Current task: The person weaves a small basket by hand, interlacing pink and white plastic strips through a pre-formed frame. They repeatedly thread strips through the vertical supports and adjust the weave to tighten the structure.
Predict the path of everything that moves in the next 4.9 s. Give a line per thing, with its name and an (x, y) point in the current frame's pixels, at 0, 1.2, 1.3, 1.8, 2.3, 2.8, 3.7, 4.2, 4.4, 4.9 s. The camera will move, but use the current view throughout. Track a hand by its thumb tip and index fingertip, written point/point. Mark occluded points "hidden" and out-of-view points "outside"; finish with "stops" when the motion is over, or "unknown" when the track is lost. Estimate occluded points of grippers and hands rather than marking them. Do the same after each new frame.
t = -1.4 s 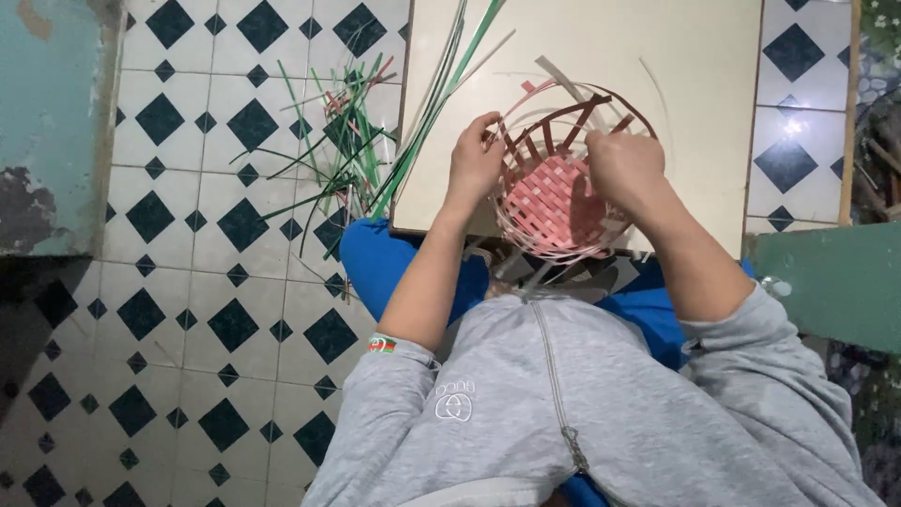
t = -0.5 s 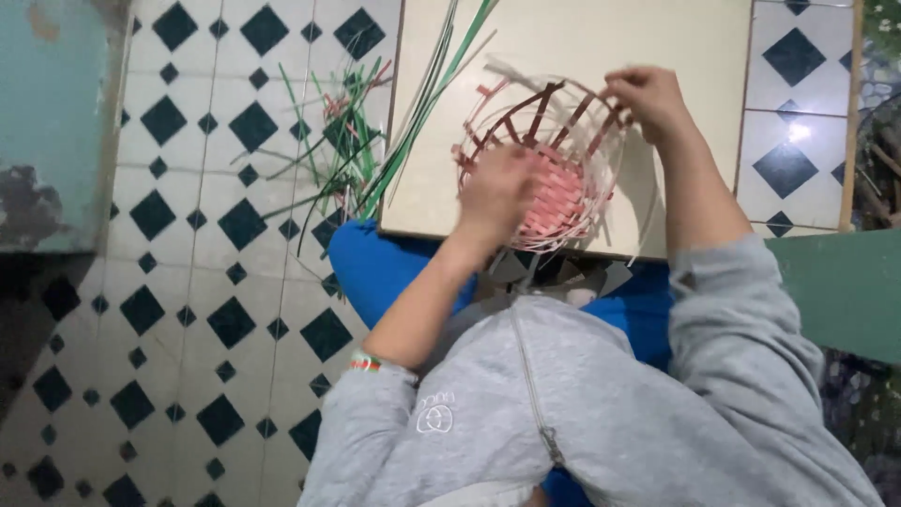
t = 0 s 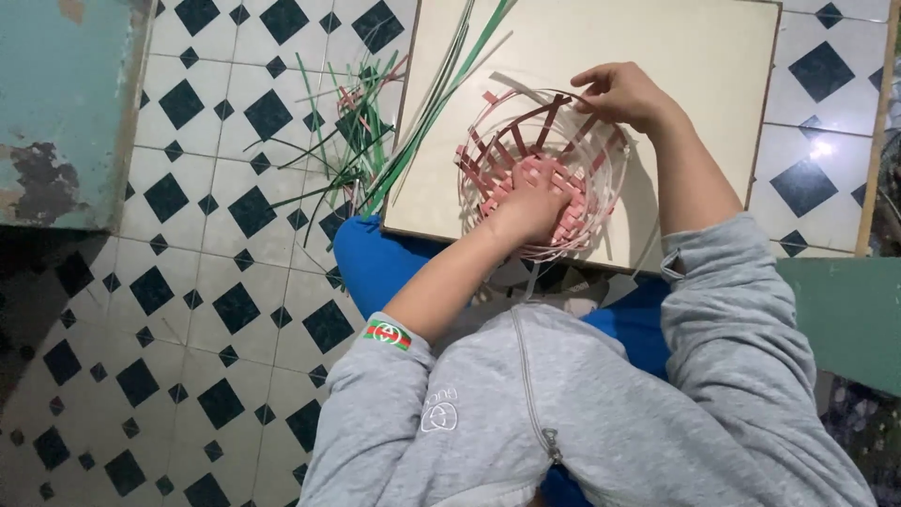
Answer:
pink and white woven basket: (542, 176) (548, 173) (546, 171) (544, 164) stops
long white plastic strip: (584, 99) (665, 183) (657, 172) (657, 195) (599, 215) (588, 237) (674, 206) (723, 188) (708, 146) (708, 232)
left hand: (533, 214)/(574, 192) (546, 227)/(574, 186) (544, 230)/(571, 193) (549, 219)/(566, 177) (557, 206)/(571, 173) (551, 206)/(570, 172) (542, 194)/(569, 165) (537, 184)/(567, 160) (539, 186)/(570, 163) (557, 196)/(569, 170)
right hand: (578, 101)/(572, 87) (677, 160)/(672, 158) (659, 177)/(659, 169) (669, 179)/(671, 177) (573, 242)/(573, 228) (577, 248)/(579, 244) (780, 361)/(780, 374) (719, 256)/(747, 250) (698, 147)/(708, 130) (710, 183)/(716, 177)

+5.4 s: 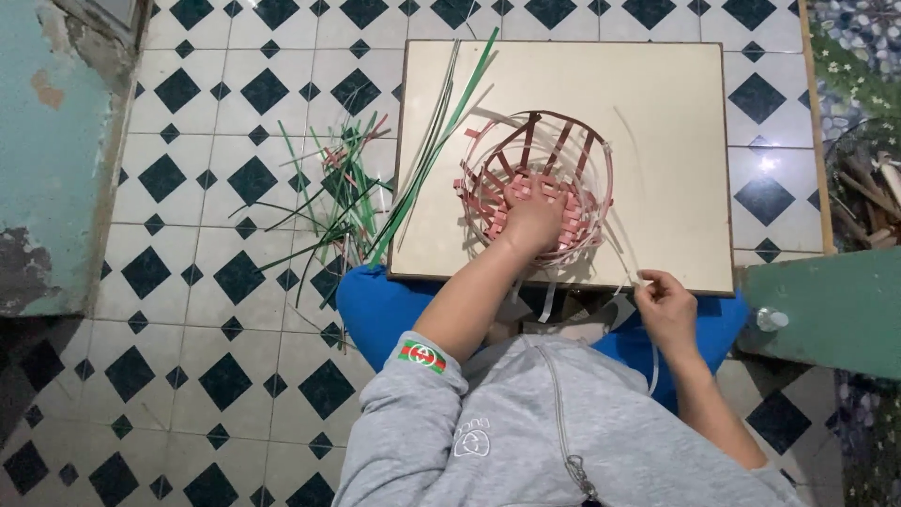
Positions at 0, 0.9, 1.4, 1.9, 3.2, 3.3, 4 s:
pink and white woven basket: (536, 190) (531, 212) (529, 210) (536, 218) (520, 214) stops
long white plastic strip: (636, 282) (641, 250) (618, 238) (615, 231) (613, 244) (615, 241) (605, 204)
left hand: (550, 226)/(563, 195) (578, 226)/(567, 191) (585, 226)/(567, 162) (584, 189)/(568, 147) (582, 203)/(578, 166) (581, 199)/(569, 153) (558, 173)/(538, 153)
right hand: (643, 290)/(641, 276) (631, 238)/(627, 227) (612, 230)/(608, 220) (611, 226)/(609, 215) (616, 247)/(610, 229) (619, 241)/(612, 223) (603, 210)/(597, 191)

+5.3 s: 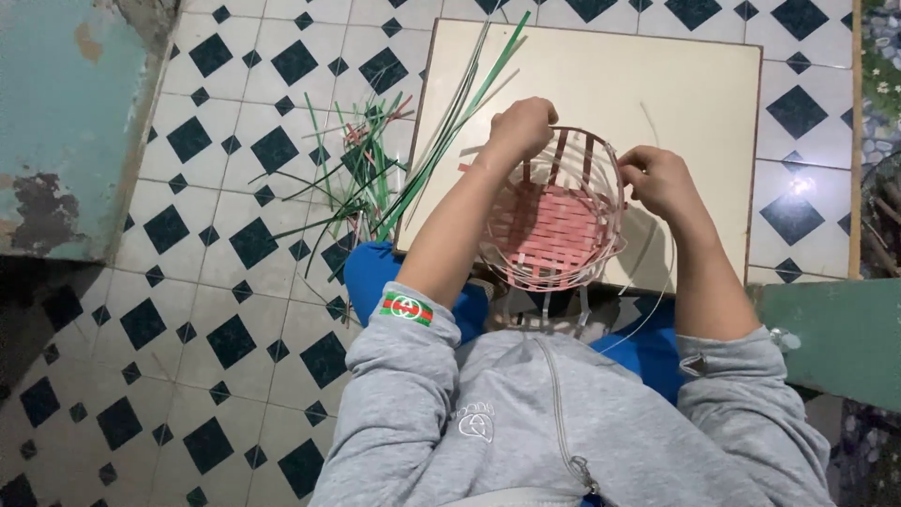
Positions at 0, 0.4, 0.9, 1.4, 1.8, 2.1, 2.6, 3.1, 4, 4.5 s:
long white plastic strip: (645, 183) (638, 174) (632, 142) (633, 145) (647, 145) (632, 142) (696, 153) (730, 164) (723, 207) (721, 209)
left hand: (547, 131)/(553, 123) (540, 133)/(555, 124) (543, 134)/(554, 127) (545, 137)/(554, 131) (539, 141)/(549, 144) (545, 151)/(548, 147) (547, 151)/(554, 140) (553, 157)/(550, 134) (522, 144)/(521, 116) (491, 214)/(477, 172)
right hand: (625, 173)/(615, 167) (625, 168)/(616, 163) (617, 145)/(607, 137) (617, 148)/(608, 130) (650, 148)/(641, 149) (621, 143)/(612, 142) (586, 131)/(574, 122) (567, 131)/(557, 118) (589, 137)/(578, 128) (567, 135)/(567, 137)

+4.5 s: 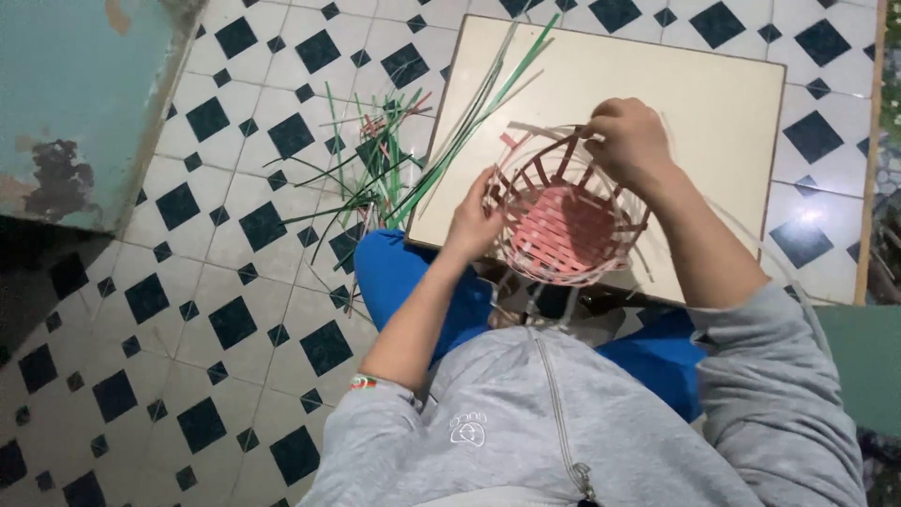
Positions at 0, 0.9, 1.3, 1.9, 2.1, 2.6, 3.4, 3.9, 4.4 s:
pink and white woven basket: (567, 213) (570, 204) (574, 205) (585, 203) (591, 199) (592, 196) (588, 198) (590, 199) (596, 201)
long white plastic strip: (732, 218) (562, 115) (555, 120) (554, 125) (577, 111) (579, 108) (578, 113) (586, 110) (591, 110)
left hand: (504, 208)/(493, 166) (508, 170)/(524, 125) (509, 170)/(528, 128) (524, 165)/(533, 123) (525, 166)/(533, 125) (525, 173)/(524, 124) (521, 173)/(522, 129) (522, 160)/(518, 127) (531, 156)/(524, 130)
right hand: (584, 137)/(584, 138) (557, 104)/(560, 108) (552, 122)/(565, 129) (558, 142)/(558, 143) (543, 150)/(540, 150) (539, 149)/(532, 148) (584, 118)/(581, 123) (589, 133)/(587, 134) (603, 139)/(601, 138)

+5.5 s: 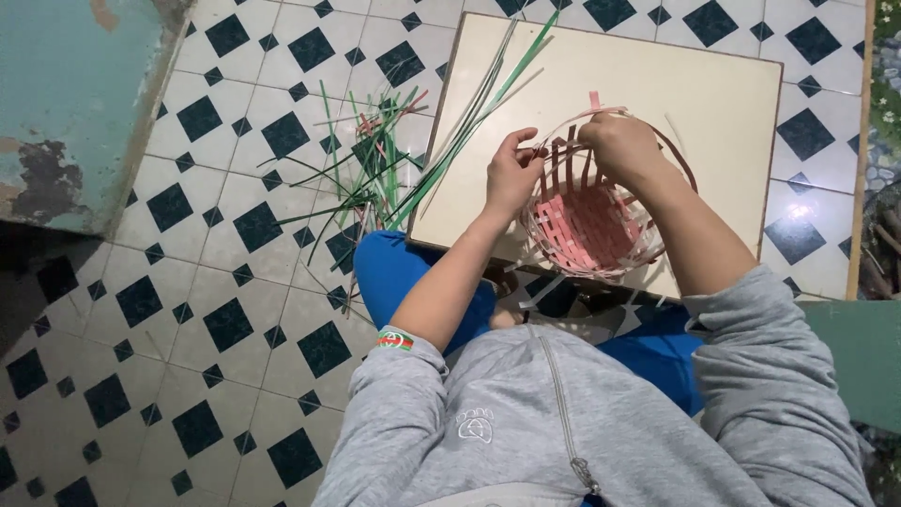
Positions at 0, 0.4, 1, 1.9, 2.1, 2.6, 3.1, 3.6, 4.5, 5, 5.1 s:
pink and white woven basket: (598, 203) (595, 206) (601, 202) (587, 206) (596, 210) (602, 208) (608, 209) (621, 206) (579, 192) (593, 200) (597, 201)
long white plastic strip: (598, 111) (619, 116) (652, 133) (577, 127) (597, 140) (706, 257) (700, 264) (701, 213) (657, 174) (668, 184) (666, 178)
left hand: (540, 164)/(535, 133) (536, 168)/(523, 134) (593, 236)/(602, 238) (606, 257)/(601, 231) (597, 246)/(620, 229) (597, 260)/(598, 261) (629, 254)/(634, 230) (560, 220)/(555, 189) (518, 226)/(507, 208) (510, 170)/(506, 160) (526, 169)/(516, 160)
right hand: (594, 140)/(585, 145) (635, 141)/(616, 132) (659, 139)/(654, 140) (574, 136)/(569, 135) (591, 141)/(580, 130) (728, 279)/(732, 267) (704, 278)/(699, 259) (700, 241)/(711, 218) (672, 193)/(672, 173) (666, 222)/(679, 196) (657, 225)/(676, 197)

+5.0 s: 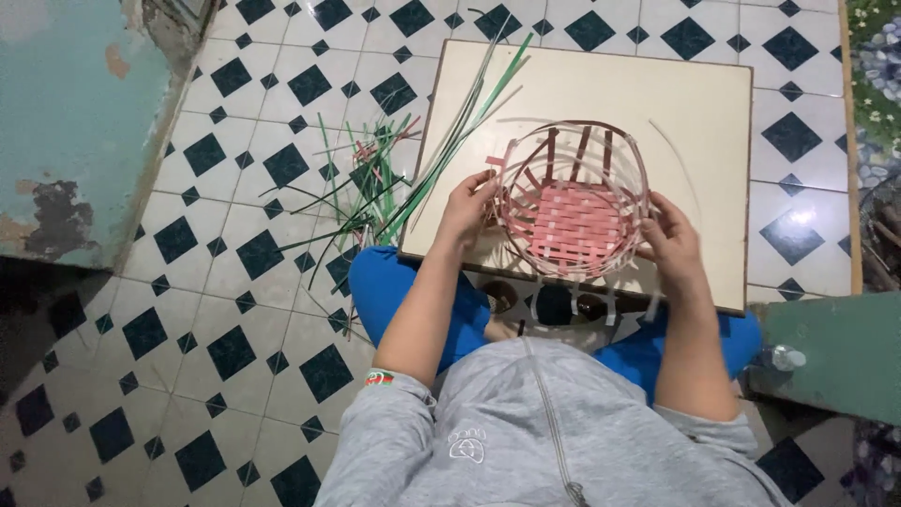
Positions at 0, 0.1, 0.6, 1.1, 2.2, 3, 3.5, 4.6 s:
pink and white woven basket: (573, 204) (576, 204) (592, 212) (581, 216) (578, 213) (575, 208) (579, 210) (583, 207)
long white plastic strip: (643, 183) (642, 179) (664, 190) (658, 218) (695, 226) (690, 214) (678, 230) (689, 226)
left hand: (491, 180)/(487, 172) (504, 177)/(495, 170) (534, 194)/(528, 174) (513, 196)/(488, 165) (569, 253)/(567, 262) (579, 245)/(567, 257) (641, 252)/(614, 235) (653, 264)/(617, 237)
right hand: (644, 220)/(656, 194) (637, 224)/(654, 196) (642, 249)/(659, 221) (667, 253)/(683, 227) (682, 291)/(685, 267) (680, 250)/(687, 227) (666, 255)/(676, 222) (678, 249)/(682, 229)

